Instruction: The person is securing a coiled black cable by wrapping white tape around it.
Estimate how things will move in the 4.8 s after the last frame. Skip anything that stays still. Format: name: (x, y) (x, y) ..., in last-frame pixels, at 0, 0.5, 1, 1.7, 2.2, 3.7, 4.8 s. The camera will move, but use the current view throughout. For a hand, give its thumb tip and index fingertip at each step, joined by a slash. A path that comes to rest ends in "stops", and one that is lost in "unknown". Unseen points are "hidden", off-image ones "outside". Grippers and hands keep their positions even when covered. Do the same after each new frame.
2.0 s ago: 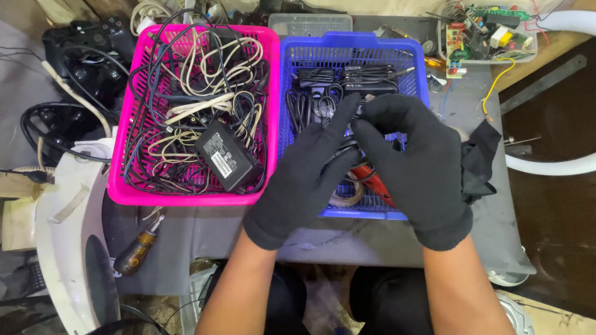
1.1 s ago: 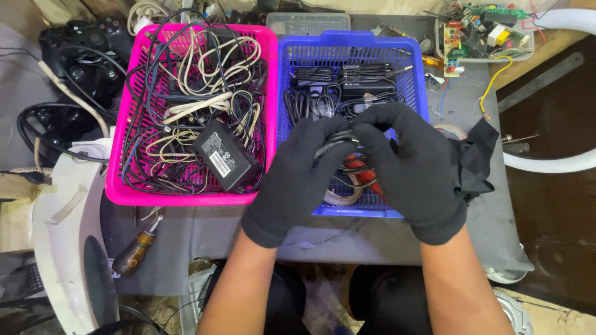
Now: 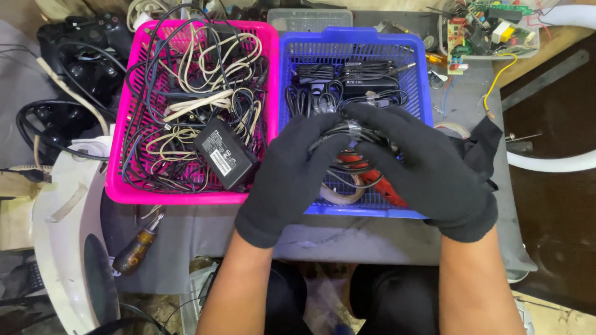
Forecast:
coiled black power cable: (352, 145) (352, 142) (347, 132) (342, 128) (349, 132) (363, 153) (365, 162)
left hand: (343, 140)/(344, 119) (339, 137)/(340, 122) (329, 129)/(327, 111) (323, 121)/(323, 108) (337, 135)/(338, 124) (346, 152)/(346, 143) (357, 155)/(358, 142)
right hand: (363, 146)/(353, 107) (352, 145)/(355, 91) (346, 154)/(352, 177) (335, 141)/(331, 150) (359, 142)/(351, 156) (352, 129)/(367, 143) (351, 144)/(344, 151)

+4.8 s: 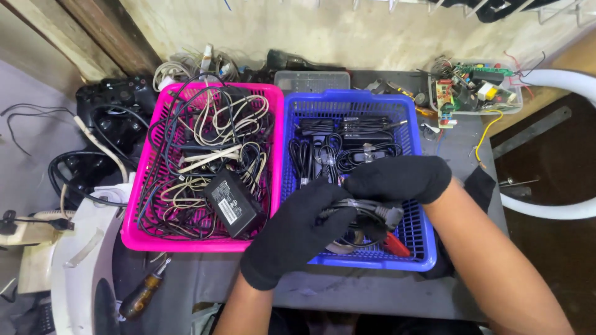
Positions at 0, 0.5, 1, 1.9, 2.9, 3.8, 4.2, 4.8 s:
coiled black power cable: (361, 216) (363, 217) (343, 203) (349, 171) (345, 161) (349, 160) (349, 164) (355, 166)
left hand: (352, 213)/(353, 200) (355, 217)/(354, 204) (338, 196)/(345, 188) (341, 157)/(348, 156) (328, 155)/(336, 156) (329, 154)/(331, 151) (332, 155)/(334, 153) (340, 164)/(343, 171)
right hand: (349, 196)/(344, 200) (340, 184)/(344, 196) (343, 172)/(354, 173) (360, 174)/(351, 154) (347, 183)/(344, 164) (337, 186)/(341, 181) (344, 172)/(339, 175) (347, 180)/(348, 175)

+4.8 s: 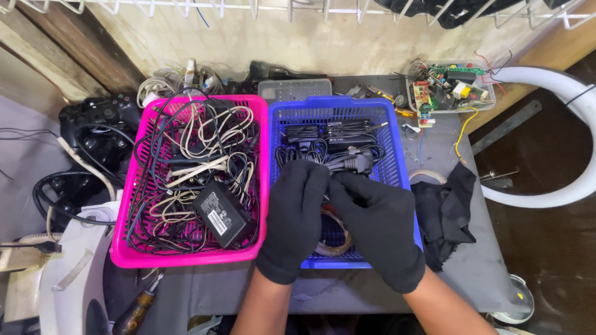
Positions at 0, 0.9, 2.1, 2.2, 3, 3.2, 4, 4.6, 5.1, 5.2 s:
coiled black power cable: (337, 169) (336, 169) (344, 163) (343, 164) (342, 164) (342, 160) (345, 161) (350, 172) (365, 178) (366, 178)
left hand: (322, 169)/(326, 176) (314, 169)/(322, 176) (345, 175)/(339, 146) (343, 172)/(335, 142) (342, 171)/(328, 144) (339, 170)/(334, 145) (327, 176)/(321, 141) (319, 193)/(340, 146) (326, 194)/(350, 153) (334, 193)/(356, 157)
right hand: (331, 184)/(332, 179) (344, 188)/(333, 199) (365, 165)/(346, 194) (367, 165)/(343, 198) (366, 166)/(342, 197) (358, 166)/(335, 190) (347, 169)/(340, 176) (366, 158)/(364, 164) (376, 146)/(393, 174) (377, 145)/(387, 177)

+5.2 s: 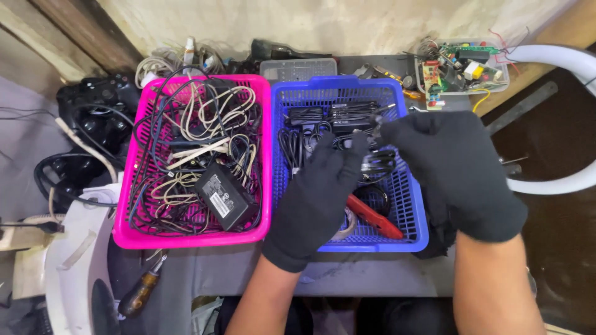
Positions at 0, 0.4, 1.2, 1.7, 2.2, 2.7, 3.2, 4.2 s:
coiled black power cable: (372, 162) (379, 189) (345, 151) (345, 154) (349, 155) (348, 166) (338, 167) (295, 139)
roll of white tape: (343, 222) (343, 222) (343, 222) (343, 222) (343, 222) (343, 222) (343, 222) (323, 207)
left hand: (338, 178)/(362, 140) (339, 196)/(372, 149) (318, 153)/(322, 125) (319, 154)/(325, 127) (320, 155)/(327, 128) (331, 168)/(349, 140) (318, 170)/(322, 164) (269, 142)/(265, 142)
right hand: (384, 127)/(394, 161) (395, 111)/(414, 144) (458, 135)/(466, 120) (457, 156)/(559, 69) (516, 113)/(565, 83) (351, 164)/(342, 128) (358, 165)/(330, 125) (340, 224)/(344, 228)

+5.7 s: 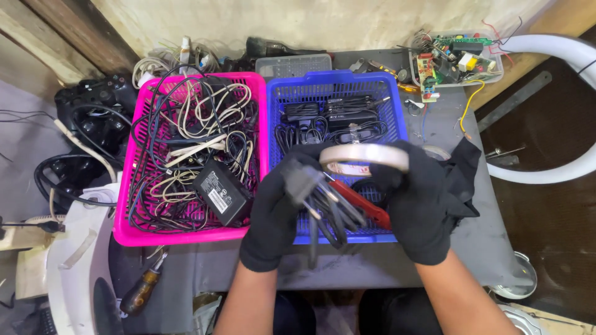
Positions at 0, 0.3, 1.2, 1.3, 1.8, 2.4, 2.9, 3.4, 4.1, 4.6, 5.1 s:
coiled black power cable: (321, 203) (284, 198) (249, 139) (251, 139) (269, 152) (259, 150) (286, 159) (331, 156) (319, 160) stops
roll of white tape: (364, 159) (348, 176) (310, 161) (313, 160) (326, 179) (318, 176) (329, 182) (395, 130) (375, 138) (309, 171) (331, 166)
left hand: (297, 182)/(326, 160) (264, 156)/(302, 146) (280, 162)/(284, 135) (273, 155)/(284, 133) (270, 164)/(281, 145) (264, 165)/(267, 145) (266, 160)/(269, 142) (310, 151)/(307, 159) (299, 145)/(298, 137) (290, 150)/(299, 128) (310, 154)/(317, 137)
right hand: (391, 164)/(399, 168) (373, 181)/(372, 183) (330, 188)/(318, 181) (333, 180)/(324, 191) (339, 195)/(341, 197) (334, 213)/(321, 199) (335, 188)/(325, 202) (410, 140)/(416, 151) (391, 161)/(398, 143) (357, 173)/(357, 155) (351, 171)/(342, 157)

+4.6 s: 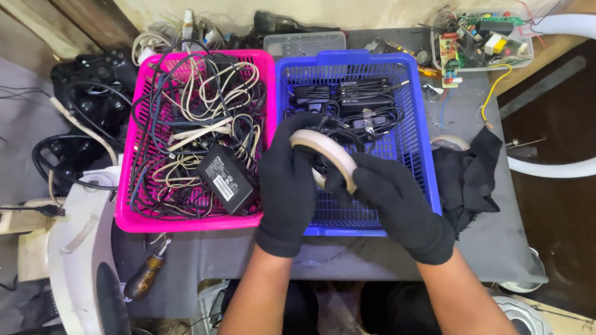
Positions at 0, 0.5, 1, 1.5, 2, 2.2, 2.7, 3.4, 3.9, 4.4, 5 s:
roll of white tape: (323, 160) (347, 155) (340, 165) (333, 177) (345, 174) (347, 174) (347, 193) (326, 189) (329, 188) (316, 188) (313, 185)
left hand: (303, 136)/(314, 113) (325, 142)/(333, 123) (283, 139)/(313, 122) (307, 142)/(307, 165) (328, 145)/(338, 157) (314, 140)/(340, 151) (340, 158)/(347, 164) (299, 132)/(316, 157) (310, 142)/(325, 158) (288, 130)/(304, 171) (283, 136)/(289, 175)
right hand: (373, 163)/(374, 144) (367, 160)/(358, 145) (369, 189)/(352, 200) (355, 192)/(327, 183) (353, 180)/(335, 178) (366, 180)/(340, 181) (347, 195)/(334, 198) (347, 198)/(329, 208) (349, 192)/(329, 192) (341, 201)/(326, 215) (336, 200)/(340, 217)

